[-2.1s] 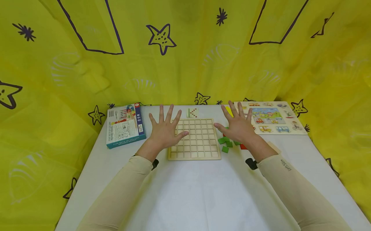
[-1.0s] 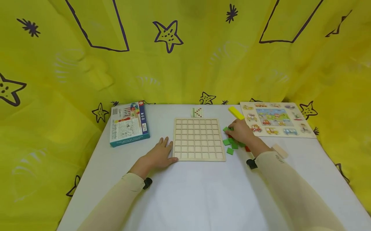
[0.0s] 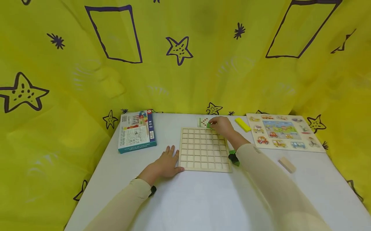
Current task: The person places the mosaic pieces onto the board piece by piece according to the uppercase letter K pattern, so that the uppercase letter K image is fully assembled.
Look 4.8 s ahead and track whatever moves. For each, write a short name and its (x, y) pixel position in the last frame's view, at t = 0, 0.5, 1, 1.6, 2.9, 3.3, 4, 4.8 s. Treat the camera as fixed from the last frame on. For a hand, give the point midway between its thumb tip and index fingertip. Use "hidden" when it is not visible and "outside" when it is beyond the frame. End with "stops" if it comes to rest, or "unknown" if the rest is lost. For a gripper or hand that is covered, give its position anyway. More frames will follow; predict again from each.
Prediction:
green square mosaic tile: (209, 126) (195, 128) (191, 132) stops
green square mosaic tile: hidden (238, 142) (238, 142) (238, 142) (237, 142) (237, 144) (232, 135) (200, 131)
right hand: (212, 125) (198, 127) (194, 131) (194, 131) (239, 140) (240, 143) (234, 134) (203, 130)

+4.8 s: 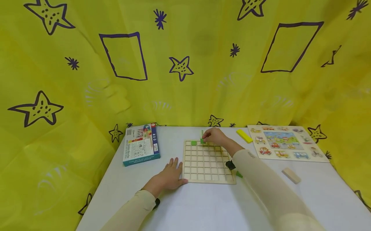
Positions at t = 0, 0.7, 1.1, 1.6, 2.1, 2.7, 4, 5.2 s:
green square mosaic tile: (203, 141) (194, 147) stops
green square mosaic tile: (254, 167) (254, 167) (254, 167) (254, 167) (254, 167) (254, 167) (254, 166) (226, 152)
right hand: (205, 140) (197, 146) (196, 147) (196, 147) (212, 134) (240, 147) (255, 168) (228, 150)

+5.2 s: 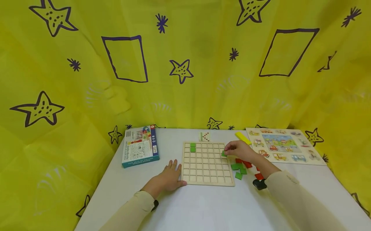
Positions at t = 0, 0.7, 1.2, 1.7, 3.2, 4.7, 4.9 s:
green square mosaic tile: (224, 154) (197, 151) (193, 154) stops
right hand: (227, 153) (200, 151) (195, 153) (195, 154) (230, 154) (239, 167) (239, 168)

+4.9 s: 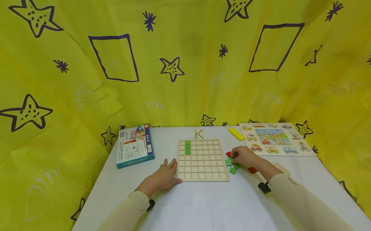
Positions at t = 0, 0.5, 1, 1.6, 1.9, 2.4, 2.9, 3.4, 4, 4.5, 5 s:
green square mosaic tile: (233, 160) (231, 158) (218, 147) (202, 145) (195, 148) (188, 155) stops
right hand: (234, 162) (234, 157) (221, 147) (205, 145) (198, 148) (191, 152) (189, 156) (189, 157) (197, 152) (218, 150) (228, 159)

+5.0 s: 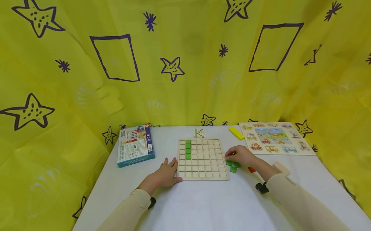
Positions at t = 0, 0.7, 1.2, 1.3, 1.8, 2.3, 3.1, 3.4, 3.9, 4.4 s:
green square mosaic tile: (229, 163) (229, 163) (229, 161) (228, 159) (217, 152) (202, 153) (188, 161) stops
right hand: (228, 158) (231, 163) (231, 159) (230, 157) (219, 151) (204, 152) (189, 160) stops

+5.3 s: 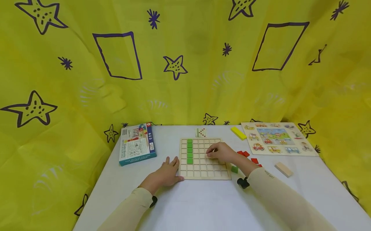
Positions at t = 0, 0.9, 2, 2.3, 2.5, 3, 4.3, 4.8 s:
green square mosaic tile: hidden (239, 165) (240, 161) (234, 154) (228, 151) (213, 150) (190, 167) (190, 166)
right hand: (210, 155) (239, 163) (242, 160) (236, 154) (231, 150) (215, 149) (192, 166) (193, 165)

